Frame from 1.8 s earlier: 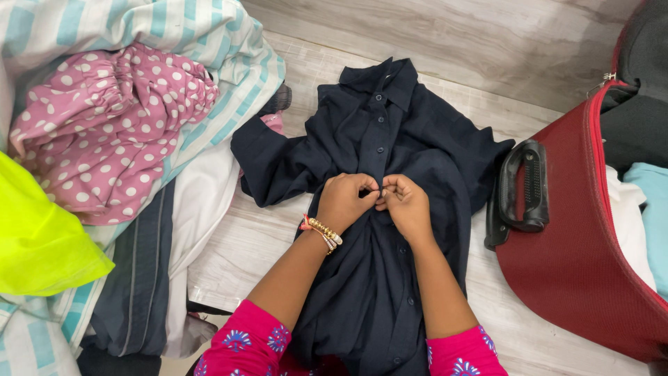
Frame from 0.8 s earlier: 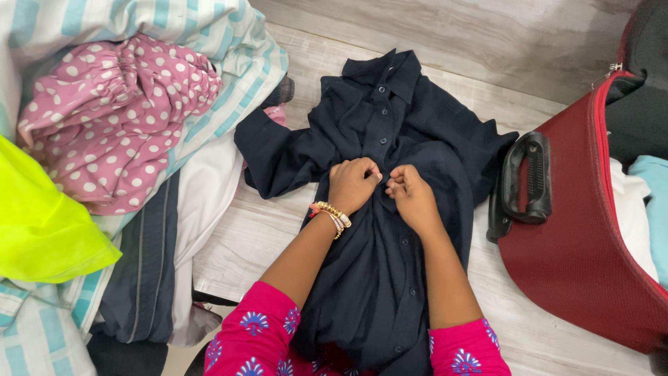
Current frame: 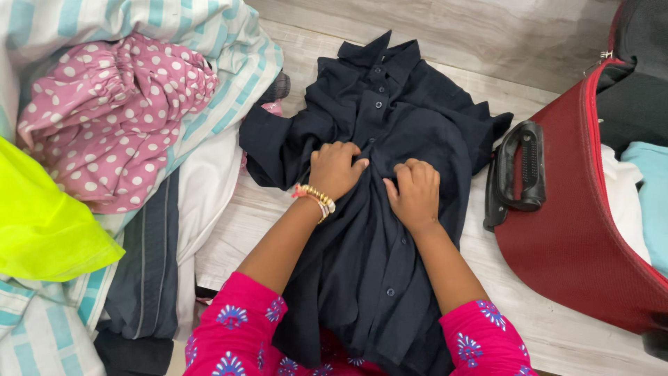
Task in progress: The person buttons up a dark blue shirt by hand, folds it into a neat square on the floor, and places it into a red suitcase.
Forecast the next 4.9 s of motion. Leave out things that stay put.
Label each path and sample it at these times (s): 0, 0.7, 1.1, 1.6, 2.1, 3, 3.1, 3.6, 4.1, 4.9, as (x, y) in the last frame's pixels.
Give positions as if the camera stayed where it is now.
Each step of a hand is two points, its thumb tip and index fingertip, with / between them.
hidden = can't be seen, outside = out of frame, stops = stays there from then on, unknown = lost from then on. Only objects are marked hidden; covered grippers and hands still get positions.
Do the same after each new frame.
dark blue button-up shirt: (378, 178) (371, 188) (374, 192) stops
left hand: (366, 166)/(356, 156) (276, 230)/(276, 211) (315, 248)/(311, 217) (362, 275)/(345, 257) (376, 224)/(361, 206) (364, 201)/(364, 198) (362, 204)/(363, 199) (363, 198)/(365, 186) (368, 206)/(367, 190) (367, 203)/(366, 193)
right hand: (385, 182)/(395, 169) (431, 273)/(425, 259) (415, 260)/(425, 251) (426, 265)/(430, 257) (378, 207)/(378, 194) (371, 202)/(372, 199) stops

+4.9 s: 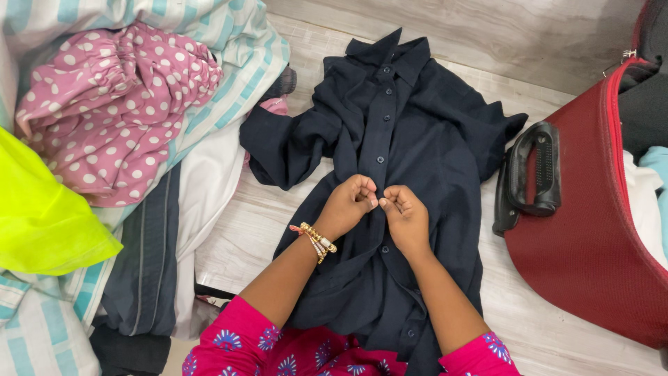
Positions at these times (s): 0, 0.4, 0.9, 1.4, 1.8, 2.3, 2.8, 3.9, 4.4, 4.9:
dark blue button-up shirt: (381, 193) (380, 192) (392, 163) (386, 184) (384, 188) (384, 195) (387, 195) (388, 178) stops
left hand: (375, 202)/(375, 192) (375, 191)/(373, 182) (393, 147)/(400, 137) (340, 276)/(322, 216) (310, 252)/(313, 234) (366, 332)/(366, 278) (409, 241)/(385, 225) (389, 186)/(388, 178) (389, 185)/(388, 179) (391, 196)/(391, 177)
right hand: (382, 200)/(381, 196) (382, 198)/(383, 191) (393, 173)/(396, 153) (384, 313)/(403, 261) (393, 353)/(384, 346) (395, 240)/(398, 221) (400, 230)/(396, 225) (394, 193)/(393, 191) stops

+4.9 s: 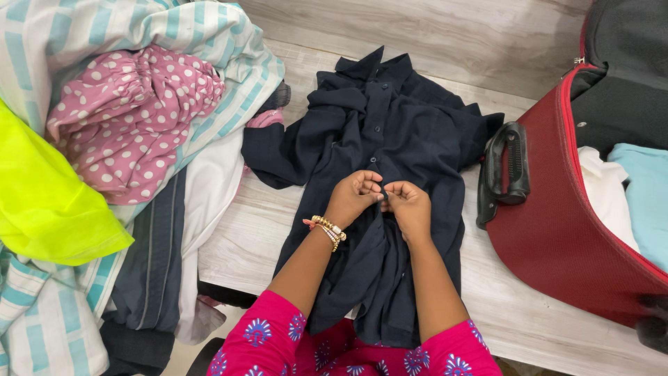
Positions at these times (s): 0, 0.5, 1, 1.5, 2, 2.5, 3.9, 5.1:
dark blue button-up shirt: (376, 178) (377, 178) (377, 179) (376, 183) (380, 190) (373, 194) stops
left hand: (382, 196)/(381, 179) (385, 199)/(382, 185) (380, 192)/(377, 185) (388, 201)/(391, 183) (374, 214)/(367, 187) (312, 251)/(311, 237) (382, 244)/(380, 233) (380, 239)/(380, 219)
right hand: (386, 191)/(383, 188) (385, 193)/(384, 190) (388, 191)/(388, 189) (391, 228)/(393, 208) (401, 267)/(410, 233) (374, 305)/(367, 297) (390, 238)/(389, 236) (388, 238)/(392, 236)

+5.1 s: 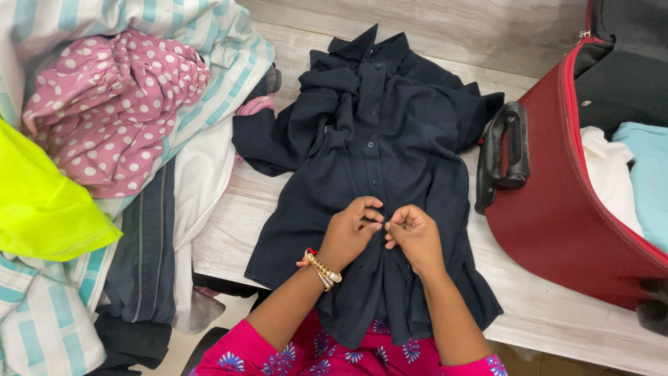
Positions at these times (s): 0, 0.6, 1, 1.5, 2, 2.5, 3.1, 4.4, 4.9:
left hand: (378, 225)/(378, 205) (384, 230)/(382, 209) (381, 223)/(377, 213) (378, 248)/(371, 242) (376, 282)/(373, 270) (375, 276)/(372, 269) (377, 276)/(376, 267) stops
right hand: (387, 224)/(391, 222) (385, 222)/(387, 220) (389, 221)/(391, 221) (404, 269)/(404, 257) (398, 276)/(399, 270) (388, 275)/(388, 271) (387, 276)/(387, 271) (386, 274)/(389, 269) (389, 270)/(391, 266)

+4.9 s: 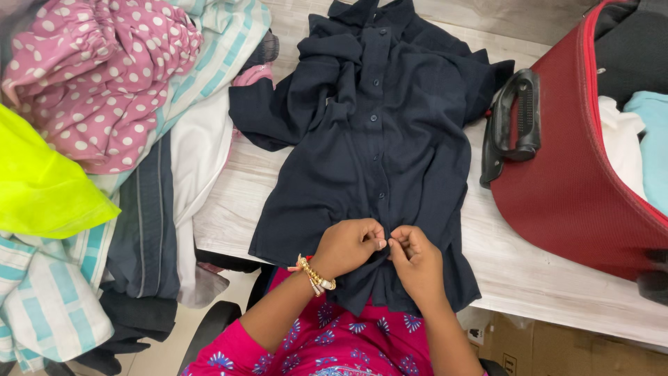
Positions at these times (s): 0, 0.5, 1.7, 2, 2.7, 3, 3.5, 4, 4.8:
dark blue button-up shirt: (374, 156) (372, 154) (375, 161) (389, 171) (398, 180) (396, 177) (381, 181) (364, 153) (354, 109)
left hand: (384, 244)/(379, 242) (363, 265)/(366, 251) (317, 235)/(308, 196) (347, 264)/(351, 254) (394, 274)/(403, 262) (344, 123)/(314, 91) (362, 190)/(345, 152) (403, 120)/(385, 94) (368, 121)/(355, 94)
right hand: (391, 240)/(393, 236) (393, 274)/(399, 253) (429, 273)/(439, 238) (463, 247)/(453, 241) (422, 180)/(451, 162) (413, 154)/(451, 135) (405, 115)/(400, 99) (340, 221)/(321, 181) (499, 127)/(504, 124)

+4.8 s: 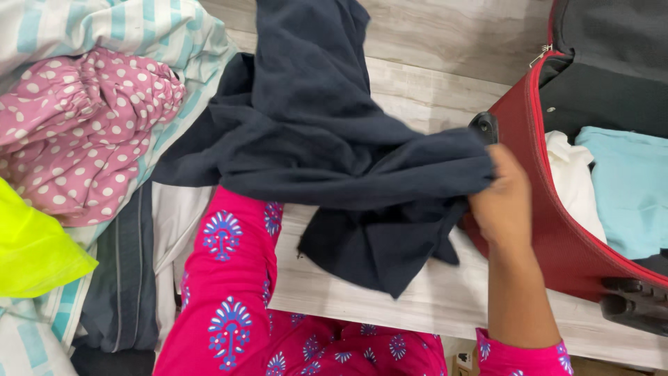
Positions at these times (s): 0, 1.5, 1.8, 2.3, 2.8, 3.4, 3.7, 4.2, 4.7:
dark blue button-up shirt: (334, 151) (341, 193) (325, 200) (318, 225) (324, 220) (322, 224) (318, 233) (328, 212) (332, 208)
left hand: (350, 160)/(336, 136) (240, 179)/(218, 163) (102, 220)/(90, 225) (6, 349)/outside (92, 198)/(80, 198) (61, 247)/(50, 239) outside (224, 105)/(210, 98) (206, 207)/(184, 183)
right hand: (464, 167)/(469, 164) (455, 319)/(457, 296) (465, 329)/(459, 298) (461, 365)/(471, 348) (455, 293)/(459, 284) (425, 336)/(438, 325) outside (473, 253)/(474, 244) (468, 316)/(506, 293)

